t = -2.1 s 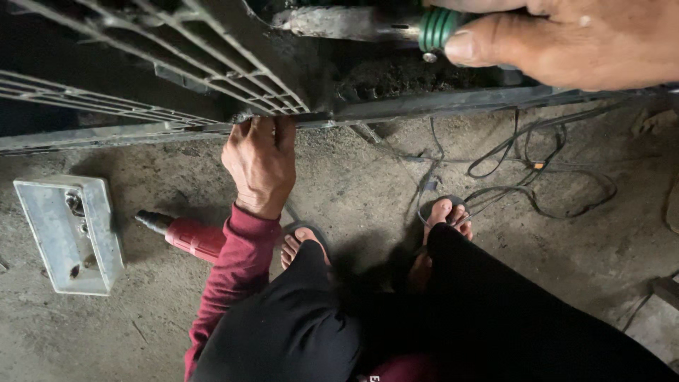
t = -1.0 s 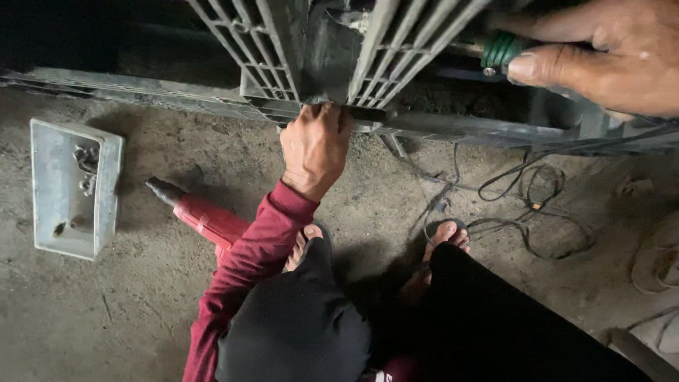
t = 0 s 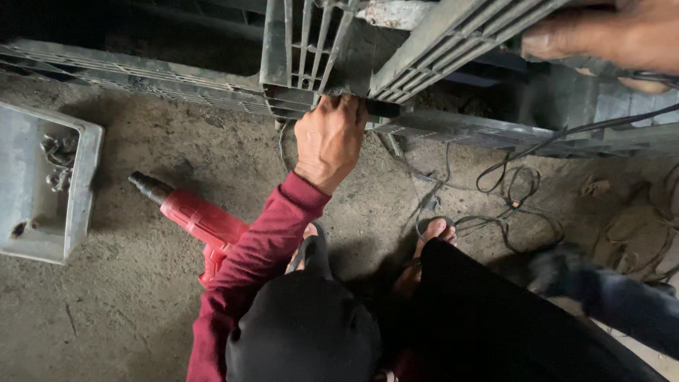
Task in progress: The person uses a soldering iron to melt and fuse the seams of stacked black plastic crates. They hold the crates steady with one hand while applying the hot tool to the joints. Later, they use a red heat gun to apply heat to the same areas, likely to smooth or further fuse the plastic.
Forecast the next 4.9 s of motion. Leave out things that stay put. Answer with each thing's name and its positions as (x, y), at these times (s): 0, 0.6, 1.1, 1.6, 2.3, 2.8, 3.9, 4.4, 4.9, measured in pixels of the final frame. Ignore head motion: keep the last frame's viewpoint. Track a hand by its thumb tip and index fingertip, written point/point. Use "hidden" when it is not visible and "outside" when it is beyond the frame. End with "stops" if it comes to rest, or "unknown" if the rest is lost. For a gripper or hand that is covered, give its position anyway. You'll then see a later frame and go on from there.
soldering iron with green handle: (490, 32) (507, 56) (516, 105) (511, 90) (520, 147) (502, 123) (503, 117) (489, 116) (514, 151)
left hand: (363, 107)/(353, 104) (364, 109)/(353, 104) (364, 117)/(353, 109) (363, 123)/(351, 119) (360, 120)/(352, 118) (387, 156)/(382, 123) (384, 159)/(386, 124) stops
right hand: (530, 44)/(539, 37) (562, 85)/(560, 51) (564, 144)/(552, 106) (561, 136)/(549, 92) (555, 202)/(539, 155) (526, 172)/(511, 130) (536, 160)/(527, 122) (522, 157)/(512, 124) (543, 189)/(529, 155)

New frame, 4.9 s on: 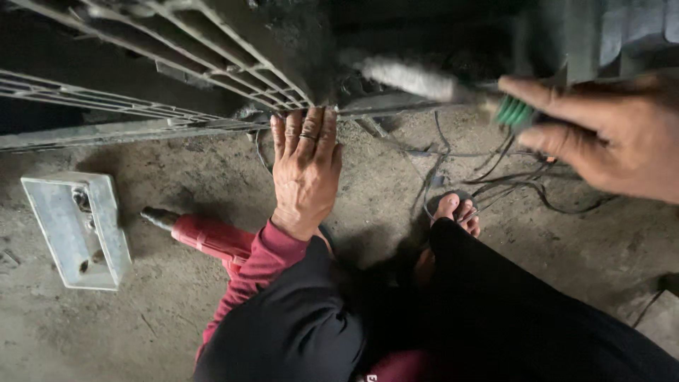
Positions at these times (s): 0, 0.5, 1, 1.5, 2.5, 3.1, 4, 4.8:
soldering iron with green handle: (477, 99) (456, 45) (456, 110) (458, 127) (436, 154) (436, 142) (437, 86) (424, 106)
left hand: (339, 148)/(327, 110) (339, 149)/(327, 113) (337, 147)/(324, 110) (335, 144)/(324, 109) (344, 137)/(331, 96) (340, 144)/(325, 96) (342, 146)/(326, 102) (310, 154)/(306, 114)
right hand: (521, 141)/(500, 98) (513, 91)/(493, 40) (500, 152)/(477, 111) (499, 178)/(477, 128) (465, 200)/(460, 149) (468, 188)/(460, 133) (468, 137)/(457, 87) (480, 135)/(482, 143)

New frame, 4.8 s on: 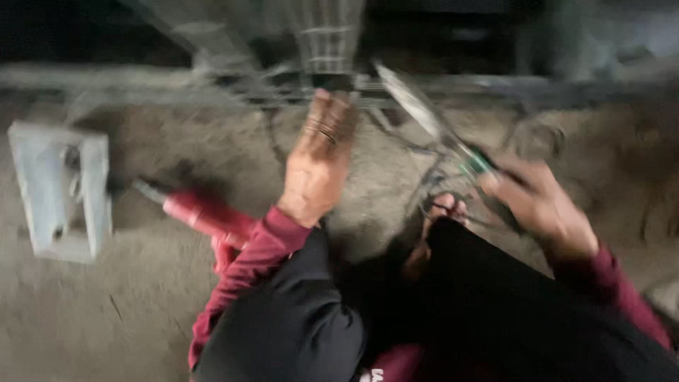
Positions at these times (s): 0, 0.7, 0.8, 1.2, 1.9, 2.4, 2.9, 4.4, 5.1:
soldering iron with green handle: (454, 144) (379, 148) (382, 148) (377, 137) (373, 135) (414, 178) (486, 209) (487, 209) (450, 215)
small crumpled gray rag: (72, 158) (33, 156) (62, 142) (34, 157) (18, 178) (59, 146) (523, 287) (584, 146) hidden
left hand: (344, 148)/(359, 111) (98, 153)/(71, 131) (93, 140)/(76, 127) (86, 148)/(60, 135) (48, 159)/(49, 156) (154, 162)/(124, 114) (390, 194)/(425, 167) (453, 145)/(470, 129) outside
right hand: (496, 183)/(493, 192) (406, 187)/(394, 164) (405, 186)/(393, 161) (406, 176)/(394, 149) (403, 175)/(389, 152) (433, 221)/(434, 178) (488, 252)/(484, 223) (484, 246)/(481, 237) (453, 258)/(454, 230)

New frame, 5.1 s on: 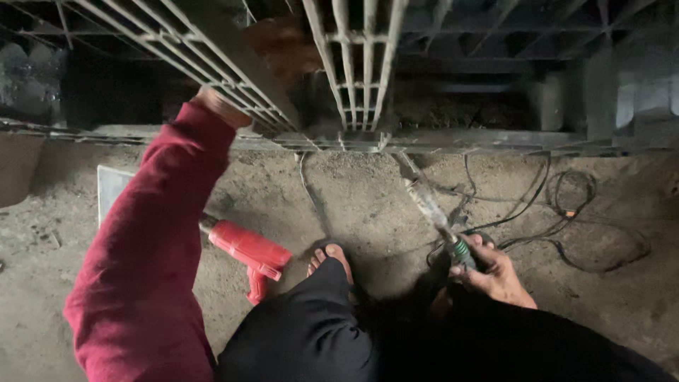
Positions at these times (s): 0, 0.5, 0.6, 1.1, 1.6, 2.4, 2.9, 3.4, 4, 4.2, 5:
soldering iron with green handle: (446, 232) (415, 234) (415, 240) (414, 228) (425, 233) (445, 123) (451, 80) (453, 67) (454, 209) (425, 215) (373, 200)
small crumpled gray rag: hidden hidden hidden hidden hidden (221, 139) (287, 157) (321, 207) (323, 202) (346, 208) (338, 217)
left hand: (314, 65)/(318, 51) (335, 20)/(339, 14) (331, 16)/(335, 10) outside outside (210, 154)/(195, 127) (278, 170)/(274, 148) (311, 200)/(317, 198) (325, 194)/(330, 190) (353, 201)/(362, 195) (349, 214)/(359, 207)
right hand: (456, 273)/(453, 246) (426, 276)/(429, 241) (429, 279)/(430, 244) (429, 274)/(431, 240) (437, 273)/(436, 235) (482, 178)/(468, 121) (497, 120)/(491, 78) (502, 113)/(497, 66) (483, 257)/(478, 213) (447, 262)/(432, 247) (387, 251)/(375, 246)

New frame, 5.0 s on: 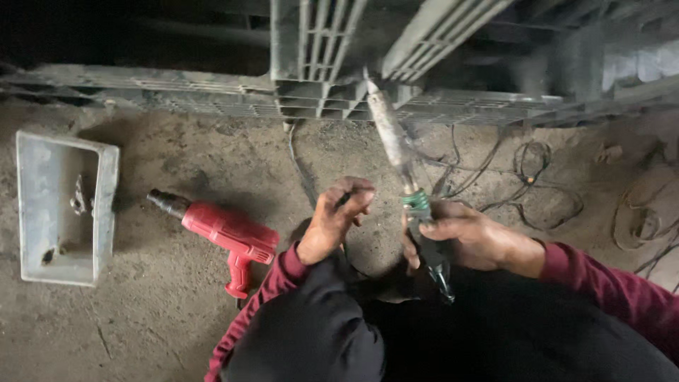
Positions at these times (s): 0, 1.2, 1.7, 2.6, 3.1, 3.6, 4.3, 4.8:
soldering iron with green handle: (407, 178) (426, 189) (389, 184) (424, 202) (454, 182) (431, 173) (419, 183) (398, 177)
small crumpled gray rag: (351, 199) (364, 181) (353, 196) (335, 171) (344, 160) (347, 174) (345, 189) (344, 185)
left hand: (367, 195)/(371, 189) (373, 172)/(377, 169) (358, 186)/(363, 182) (335, 180)/(328, 154) (351, 167)/(344, 144) (354, 179)/(348, 157) (353, 194)/(348, 175) (351, 196)/(348, 175)
right hand: (427, 229)/(406, 226) (420, 229)/(416, 241) (396, 236)/(378, 223) (443, 239)/(444, 230) (476, 221)/(463, 214) (449, 218)/(431, 206) (433, 224)/(425, 235) (407, 203)/(378, 204)

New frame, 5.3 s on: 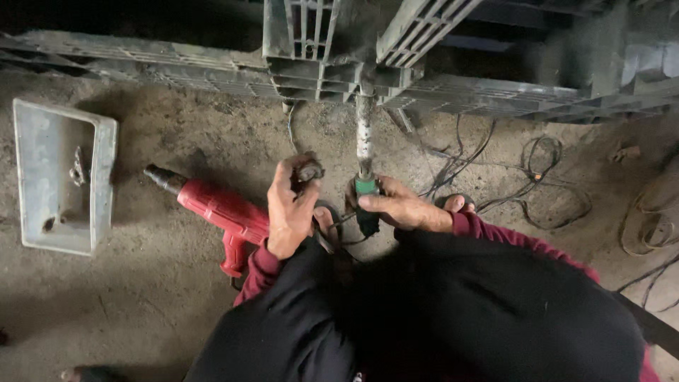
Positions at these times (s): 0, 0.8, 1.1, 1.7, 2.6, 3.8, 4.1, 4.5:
soldering iron with green handle: (365, 168) (333, 170) (331, 170) (432, 194) (471, 144) (461, 150) (468, 117) (460, 153)
small crumpled gray rag: (308, 172) (284, 189) (289, 176) (319, 149) (353, 117) (359, 119) stops
left hand: (315, 181)/(310, 160) (293, 198)/(284, 164) (296, 187)/(284, 150) (346, 85)/(355, 52) (361, 129)/(349, 85) (364, 130)/(350, 73) stops
right hand: (363, 204)/(350, 196) (312, 208)/(319, 197) (312, 207)/(319, 200) (399, 223)/(400, 217) (486, 192)/(492, 148) (476, 197)/(484, 147) (490, 164)/(499, 144) (465, 214)/(487, 153)

